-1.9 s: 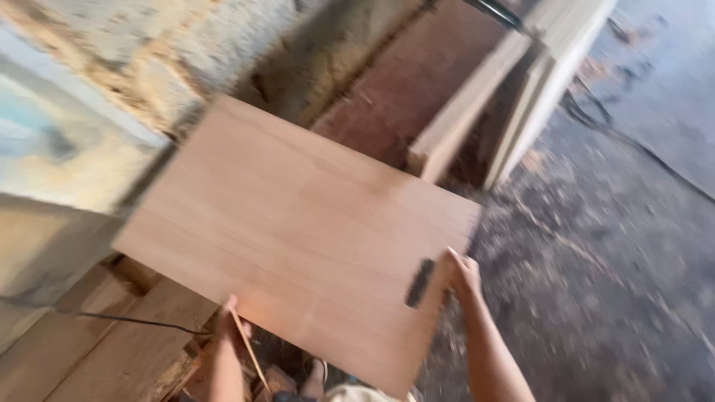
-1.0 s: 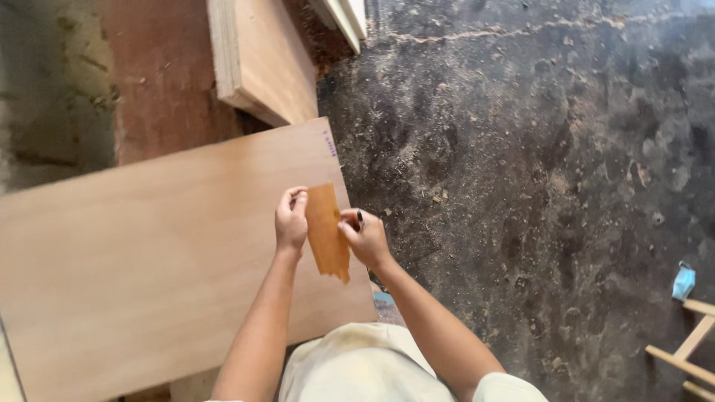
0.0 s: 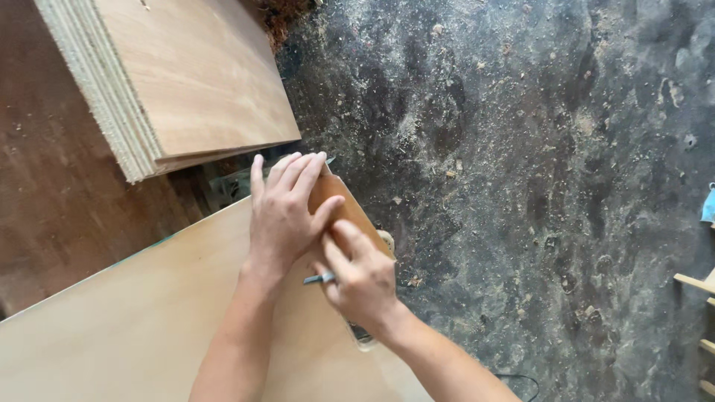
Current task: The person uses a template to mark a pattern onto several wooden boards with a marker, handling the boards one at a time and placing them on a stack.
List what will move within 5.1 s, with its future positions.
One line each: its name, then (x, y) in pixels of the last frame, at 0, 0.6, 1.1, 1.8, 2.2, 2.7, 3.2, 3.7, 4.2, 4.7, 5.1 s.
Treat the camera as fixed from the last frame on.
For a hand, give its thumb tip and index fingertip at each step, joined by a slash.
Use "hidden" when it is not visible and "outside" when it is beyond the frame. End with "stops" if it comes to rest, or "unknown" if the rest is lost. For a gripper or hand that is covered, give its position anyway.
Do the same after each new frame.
orange-brown wooden template: (344, 212) (331, 225) (329, 216) (331, 212) (331, 213) (335, 215) (333, 220) (330, 218) (330, 220) (332, 219) (347, 292)
marker pen with black cap: (320, 278) (396, 285) (399, 282) (404, 284) (404, 284) (403, 285) (403, 284) (414, 183) (349, 150) (433, 188) (453, 275)
left hand: (337, 199)/(319, 157) (311, 196)/(293, 163) (304, 190)/(289, 162) (305, 189)/(292, 163) (305, 189)/(292, 164) (305, 190)/(292, 164) (316, 195)/(301, 170) (343, 221)/(296, 174) (342, 221)/(296, 173) (342, 222)/(301, 178) (334, 271)/(306, 252)
right hand: (319, 262)/(330, 231) (373, 265)/(375, 238) (374, 259)/(375, 237) (375, 257)/(376, 243) (375, 257)/(377, 242) (377, 258)/(376, 245) (376, 258)/(374, 245) (414, 167)/(383, 168) (327, 152)/(326, 152) (411, 193)/(410, 199) (428, 277)/(421, 265)

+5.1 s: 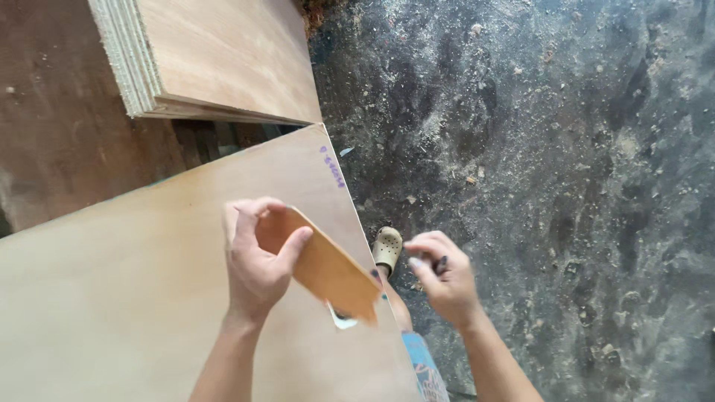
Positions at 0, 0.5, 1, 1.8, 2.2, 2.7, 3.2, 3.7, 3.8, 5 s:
orange-brown wooden template: (322, 262) outside (379, 390) (391, 378) stops
marker pen with black cap: (440, 266) outside outside outside outside outside outside outside outside outside
left hand: (311, 238)/(285, 214) outside (369, 383)/(394, 349) (382, 344)/(398, 330) (383, 341)/(397, 331) (384, 343)/(398, 332) (385, 342)/(398, 331) (382, 346)/(403, 330) (384, 348)/(406, 327) outside/(427, 389)
right hand: (414, 265)/(408, 251) outside outside outside outside outside outside outside outside outside

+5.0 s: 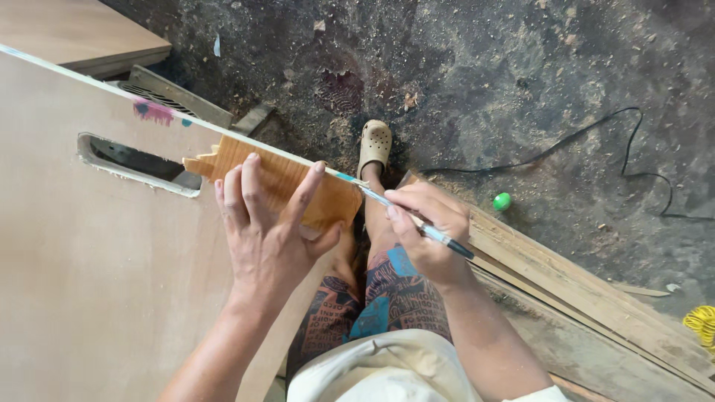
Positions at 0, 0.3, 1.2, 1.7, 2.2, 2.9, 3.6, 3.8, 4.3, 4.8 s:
plywood board with handle slot: (117, 246) (117, 246) (117, 246) (117, 246) (117, 246) (117, 246) (117, 246) (117, 246) (146, 310) (104, 310)
orange-brown wooden template: (279, 184) (281, 186) (284, 181) (281, 177) (282, 194) (215, 258) outside outside outside outside
marker pen with black cap: (416, 221) (411, 220) (431, 237) (415, 230) (444, 374) (293, 182) outside outside outside outside
left hand: (338, 228)/(316, 164) (338, 226)/(320, 166) (339, 221)/(319, 160) (340, 221)/(319, 158) (343, 236)/(318, 175) (294, 224)/(258, 200) outside outside outside outside
right hand: (399, 207)/(392, 196) (390, 199)/(385, 192) (408, 216)/(403, 209) (392, 212)/(390, 207) (404, 362)/(400, 349) (266, 195)/(267, 184) outside outside outside outside

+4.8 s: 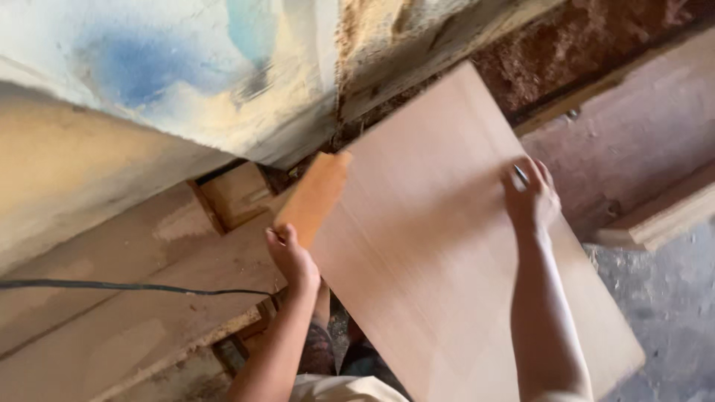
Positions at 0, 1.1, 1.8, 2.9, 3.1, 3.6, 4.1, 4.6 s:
plywood board with handle slot: (458, 246) (395, 180) stops
orange-brown wooden template: (313, 198) (341, 195) (351, 197) stops
marker pen with black cap: (521, 175) (376, 188) (398, 181) (394, 179) stops
left hand: (288, 222)/(289, 227) (320, 228)/(304, 214) (327, 236)/(313, 218) stops
right hand: (506, 175)/(522, 165) (361, 181)/(359, 164) (385, 173)/(380, 160) stops

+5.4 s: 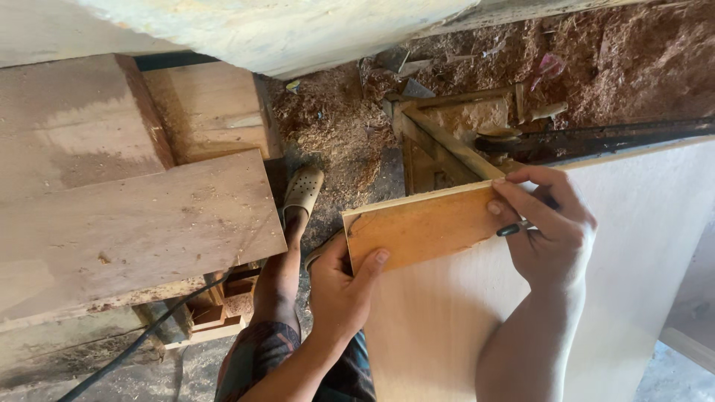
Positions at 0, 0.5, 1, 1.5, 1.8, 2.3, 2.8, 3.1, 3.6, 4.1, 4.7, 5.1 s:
orange-brown wooden template: (425, 227) (431, 228) (488, 213) (486, 211) (419, 228) (440, 236) (451, 233) (546, 222) outside outside (710, 151) (713, 151)
marker pen with black cap: (515, 228) (586, 318) (385, 184) (362, 193) (523, 158) outside outside outside outside outside outside outside
left hand: (383, 252)/(379, 235) (382, 251)/(381, 247) (382, 248)/(383, 242) (383, 247)/(382, 250) (380, 251)/(380, 251) (389, 269)/(381, 216) (429, 272)/(450, 207) (543, 264)/(544, 182) outside outside (700, 145)/(702, 118) (685, 141)/(705, 117)
right hand: (493, 199)/(498, 181) (524, 246)/(498, 226) (354, 225)/(355, 224) (351, 218)/(358, 228) (476, 160)/(476, 165) outside outside outside outside outside outside outside

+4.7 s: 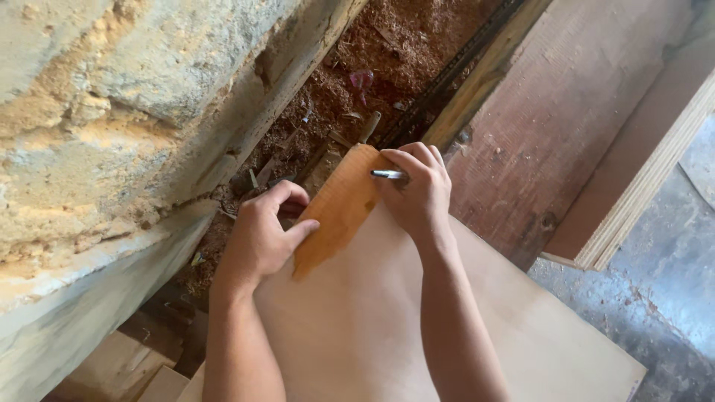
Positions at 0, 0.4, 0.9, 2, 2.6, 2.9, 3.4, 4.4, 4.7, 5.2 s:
orange-brown wooden template: (338, 209) (342, 207) (343, 200) (340, 203) (339, 201) (342, 203) (339, 202) (348, 194) (359, 195) (357, 193)
marker pen with black cap: (389, 174) (398, 189) (408, 197) (412, 198) (413, 197) (414, 198) (415, 197) (410, 198) stops
left hand: (316, 223)/(309, 200) (314, 221)/(315, 193) (312, 216)/(318, 188) (293, 255)/(295, 207) (293, 248)/(300, 208) (291, 245)/(299, 211) (285, 245)/(286, 221) (327, 190)/(307, 153) (352, 176)/(339, 159) (355, 174)/(342, 154)

